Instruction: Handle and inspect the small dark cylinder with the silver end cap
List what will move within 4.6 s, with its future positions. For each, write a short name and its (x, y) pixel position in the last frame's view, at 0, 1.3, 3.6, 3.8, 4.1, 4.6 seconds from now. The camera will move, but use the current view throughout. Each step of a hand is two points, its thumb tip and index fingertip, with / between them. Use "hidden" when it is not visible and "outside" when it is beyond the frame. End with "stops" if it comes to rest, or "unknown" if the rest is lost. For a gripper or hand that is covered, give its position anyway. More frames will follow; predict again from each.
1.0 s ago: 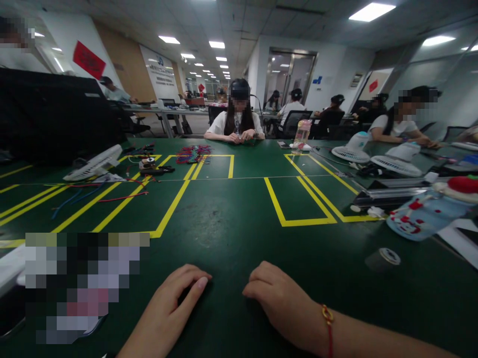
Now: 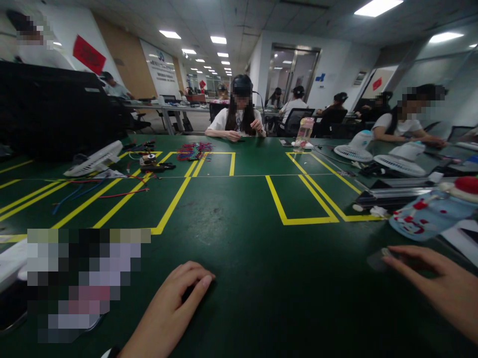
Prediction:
small dark cylinder with silver end cap: (381, 261) (264, 283) (378, 259) (340, 266) (253, 281) (263, 280)
left hand: (210, 279)/(216, 282) (250, 283)/(255, 285) (212, 276)/(219, 278) (213, 276)/(221, 277) (216, 278)/(227, 271) (246, 273)/(254, 273)
right hand: (393, 261)/(395, 248) (266, 298)/(260, 272) (380, 259)/(377, 239) unknown

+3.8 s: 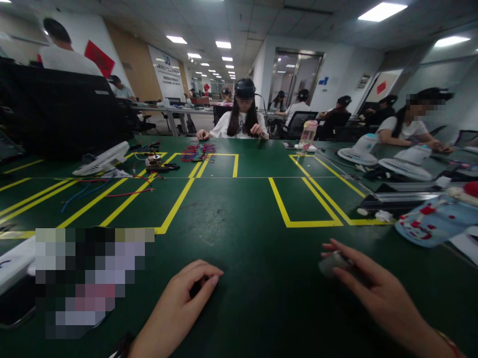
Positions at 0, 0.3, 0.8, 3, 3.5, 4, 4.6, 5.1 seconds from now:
small dark cylinder with silver end cap: (344, 270) (257, 282) (267, 282) (380, 267) (334, 271) (260, 283) (300, 271) (384, 273)
left hand: (217, 277)/(224, 278) (220, 279)/(231, 272) (250, 274)/(258, 274) (210, 286)/(219, 286) (213, 287)/(222, 285) (248, 285)/(257, 275) (243, 282)/(252, 270) (205, 279)/(214, 269)

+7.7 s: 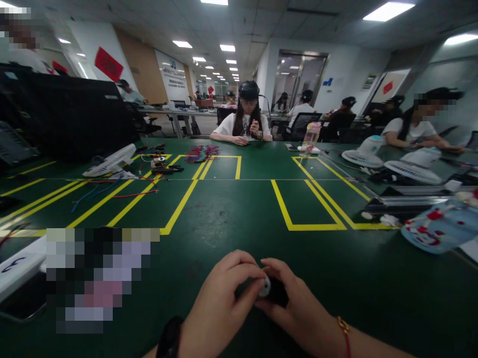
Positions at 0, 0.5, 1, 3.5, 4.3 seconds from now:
small dark cylinder with silver end cap: (264, 286) (299, 275) (398, 279) (378, 274) (261, 293)
left hand: (259, 280)/(269, 283) (247, 286)/(256, 273) (201, 283)/(207, 264) (205, 286)/(210, 274) (257, 281)/(265, 285)
right hand: (263, 307)/(262, 264) (301, 287)/(297, 257) (368, 285)/(377, 253) (377, 284)/(377, 257) (263, 314)/(257, 270)

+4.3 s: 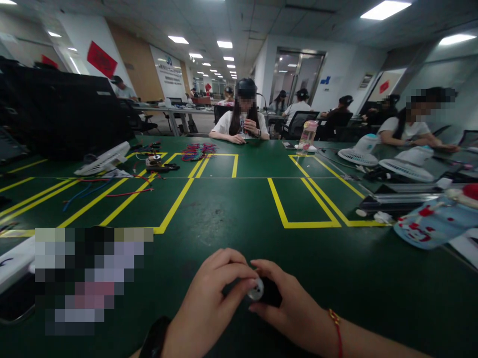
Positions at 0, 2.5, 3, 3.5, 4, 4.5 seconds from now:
small dark cylinder with silver end cap: (256, 289) (389, 278) (389, 278) (319, 280) (256, 282) (268, 281)
left hand: (252, 278)/(260, 282) (196, 284)/(205, 276) (196, 285)/(205, 277) (198, 286)/(207, 278) (243, 284)/(250, 273) (247, 283)/(254, 280)

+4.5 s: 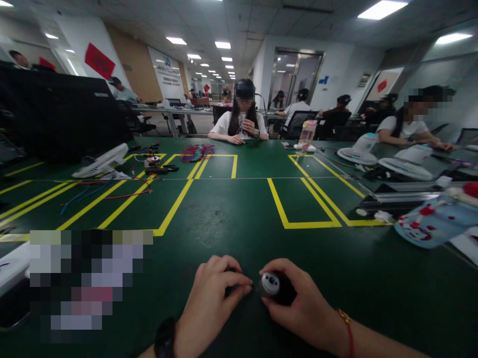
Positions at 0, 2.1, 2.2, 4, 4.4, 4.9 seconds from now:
small dark cylinder with silver end cap: (269, 284) (370, 271) hidden (381, 269) stops
left hand: (247, 286)/(255, 283) (203, 285)/(212, 278) (204, 285)/(212, 278) (207, 282)/(215, 275) stops

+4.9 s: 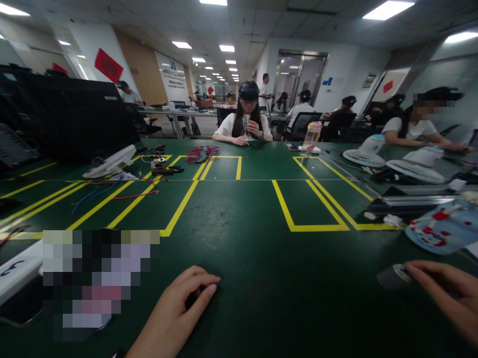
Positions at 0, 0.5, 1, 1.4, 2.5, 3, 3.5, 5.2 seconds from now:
small dark cylinder with silver end cap: (394, 277) (369, 272) (264, 283) (277, 284) (400, 280) (400, 280) (379, 272) (403, 286)
tiny dark metal ring: hidden hidden (263, 279) hidden hidden hidden hidden (255, 295)
left hand: (215, 285)/(225, 278) (217, 287)/(225, 280) (246, 284)/(255, 274) (260, 286)/(267, 284) (216, 290)/(224, 278) (217, 288)/(227, 282) (218, 291)/(228, 287) (201, 289)/(211, 274)

